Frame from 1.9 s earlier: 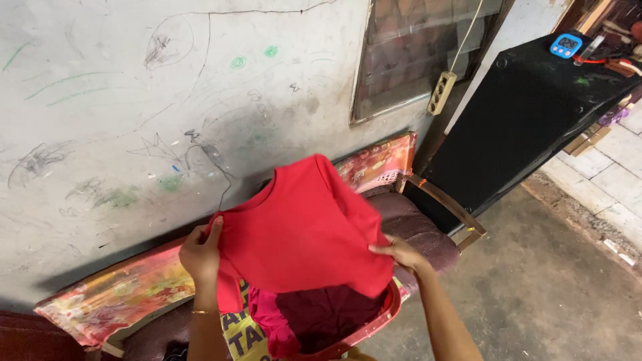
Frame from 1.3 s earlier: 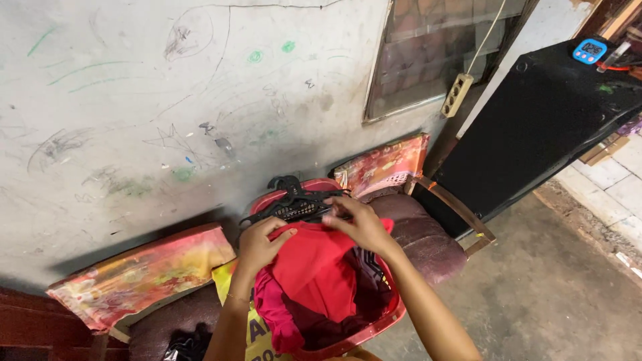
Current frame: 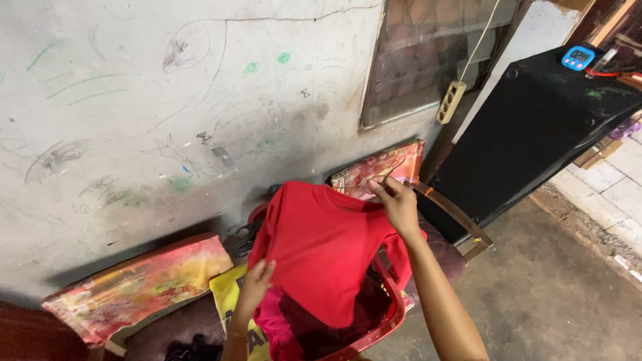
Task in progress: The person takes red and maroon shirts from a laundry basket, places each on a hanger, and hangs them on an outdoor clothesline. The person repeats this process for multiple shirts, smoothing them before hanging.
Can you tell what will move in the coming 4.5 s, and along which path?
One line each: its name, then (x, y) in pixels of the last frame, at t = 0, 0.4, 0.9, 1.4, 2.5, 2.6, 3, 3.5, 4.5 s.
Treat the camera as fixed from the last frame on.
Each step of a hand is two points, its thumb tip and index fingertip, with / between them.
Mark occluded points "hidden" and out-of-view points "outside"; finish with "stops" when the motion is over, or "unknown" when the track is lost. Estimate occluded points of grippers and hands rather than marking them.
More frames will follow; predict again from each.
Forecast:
red long-sleeved shirt: (323, 246) (315, 264) (307, 274) (311, 265) outside outside outside hidden hidden
thin wire hanger: (384, 182) (354, 205) (325, 223) (321, 199) outside outside hidden hidden hidden
left hand: (273, 263)/(279, 262) (272, 240)/(251, 228) (290, 233)/(295, 231) (275, 215)/(278, 215) outside outside outside outside unknown
right hand: (371, 184)/(370, 186) (345, 214)/(340, 211) (334, 228)/(329, 213) (369, 239)/(365, 232) outside outside unknown

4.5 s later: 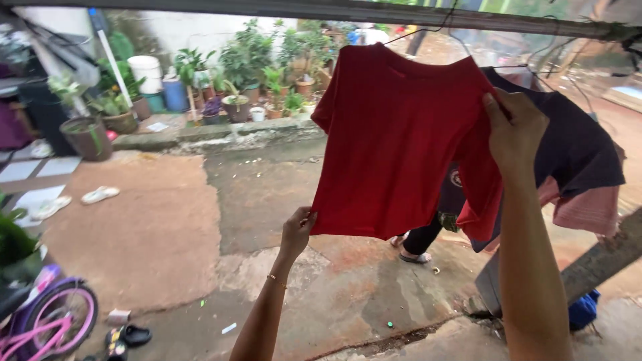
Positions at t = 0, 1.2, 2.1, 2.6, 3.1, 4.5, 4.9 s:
red long-sleeved shirt: (399, 142) (390, 156) (379, 172) (400, 171) (393, 169) stops
thin wire hanger: (441, 27) (417, 68) (419, 74) (419, 74) (419, 74) hidden hidden
left hand: (314, 214)/(317, 211) (349, 113)/(331, 86) (316, 171)/(312, 159) (294, 175)/(293, 167) (282, 177)/(276, 167) (338, 249)/(326, 250) outside
right hand: (487, 98)/(488, 87) (449, 119)/(455, 110) (435, 212)/(457, 217) (481, 235)/(503, 242) (486, 259)/(499, 267) (421, 324)/(422, 327) outside

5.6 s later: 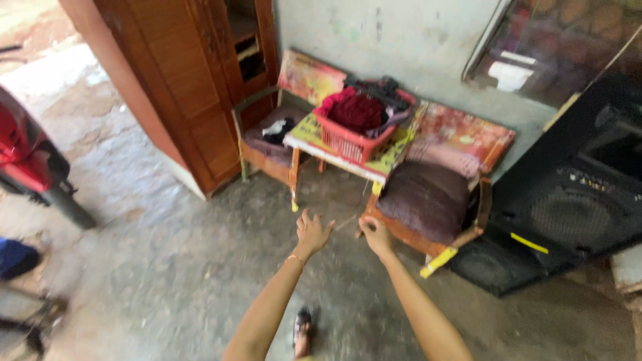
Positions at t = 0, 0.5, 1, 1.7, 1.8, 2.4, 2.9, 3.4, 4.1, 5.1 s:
maroon shirt: (357, 110) (357, 110) (357, 110) (356, 98) (356, 98) (348, 96) (355, 86) (351, 90) (366, 62) (357, 105)
left hand: (334, 223)/(321, 218) (330, 160)/(317, 153) (351, 142)/(345, 133) (345, 115)/(336, 111) (340, 115)/(332, 108) (334, 94)/(333, 88) (328, 75)/(328, 71) (336, 67)/(335, 65) (324, 37)/(323, 30) (346, 120)/(346, 118)
right hand: (358, 218)/(363, 219) (354, 156)/(369, 155) (359, 141)/(364, 143) (345, 110)/(344, 112) (340, 99)/(338, 100) (364, 74)/(366, 79) (382, 62)/(384, 68) (359, 93)/(365, 92) (393, 42)/(395, 40) (366, 109)/(368, 107)

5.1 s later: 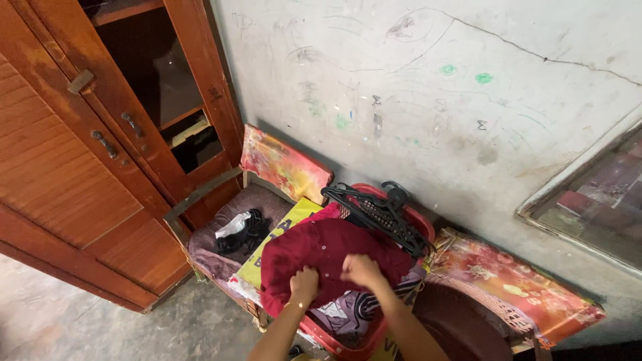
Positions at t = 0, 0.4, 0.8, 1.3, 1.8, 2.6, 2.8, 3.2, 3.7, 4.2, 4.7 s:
maroon shirt: (329, 259) (330, 260) (331, 256) (330, 257) (328, 257) (317, 259) (330, 251) (330, 262) (329, 258) (355, 262) (355, 259)
left hand: (312, 279)/(312, 273) (310, 250)/(307, 246) (317, 229)/(313, 226) (339, 232)/(340, 227) (316, 221)/(315, 216) (284, 219)/(279, 221) (320, 217)/(308, 197) (342, 264)/(322, 264) (319, 238)/(315, 233) (332, 228)/(333, 229) (339, 242)/(342, 227)
right hand: (341, 278)/(344, 271) (357, 255)/(358, 259) (367, 253)/(372, 238) (357, 245)/(363, 233) (352, 234)/(347, 231) (361, 227)/(364, 224) (374, 222)/(373, 222) (397, 263)/(394, 266) (346, 243)/(346, 234) (398, 249)/(399, 235) (358, 231)/(353, 224)

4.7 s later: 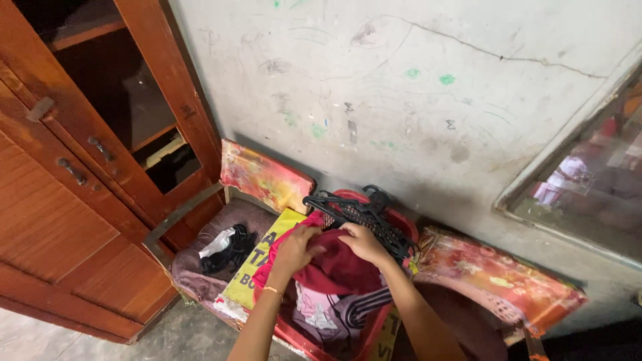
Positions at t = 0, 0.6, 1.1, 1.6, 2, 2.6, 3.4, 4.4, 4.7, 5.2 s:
maroon shirt: (337, 265) (337, 265) (332, 258) (344, 256) (324, 253) (326, 259) (313, 249) (307, 238) (316, 248) (320, 249)
left hand: (321, 249)/(322, 234) (324, 248)/(324, 240) (316, 228)/(309, 228) (322, 236)/(311, 235) (296, 214)/(289, 226) (316, 263)/(307, 256) (212, 227)/(209, 226) (207, 206)/(205, 205) (234, 236)/(221, 242) (283, 272)/(283, 271)
right hand: (338, 236)/(334, 230) (338, 236)/(336, 227) (342, 223)/(339, 222) (358, 199)/(360, 195) (364, 237)/(361, 228) (362, 246)/(354, 239) (396, 204)/(397, 208) (411, 207)/(414, 202) (406, 227)/(410, 219) (347, 266)/(343, 268)

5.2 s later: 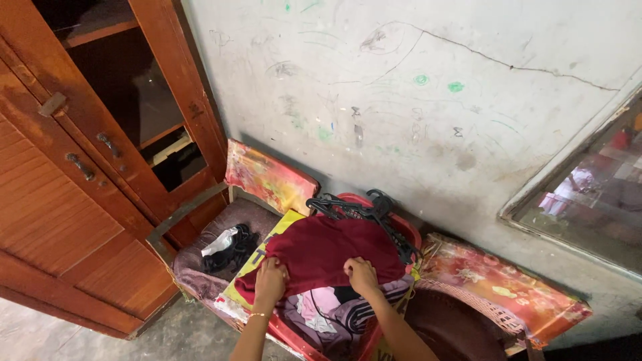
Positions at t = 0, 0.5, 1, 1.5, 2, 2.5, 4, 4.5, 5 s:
maroon shirt: (323, 253) (311, 262) (319, 263) (320, 267) (330, 300) (317, 310) (336, 275) (329, 274) (317, 282)
left hand: (285, 274)/(286, 273) (299, 264)/(300, 259) (288, 238)/(284, 225) (292, 282)/(288, 277) (310, 276)/(308, 265) (297, 258)/(296, 267) (348, 244)/(337, 234) (310, 231)/(305, 225) (288, 258)/(281, 254)
right hand: (350, 271)/(346, 273) (342, 237)/(342, 236) (349, 232)/(352, 227) (371, 261)/(364, 250) (351, 273)/(352, 264) (329, 272)/(324, 244) (367, 224)/(373, 208) (387, 253)/(395, 230) (389, 247)/(398, 241)

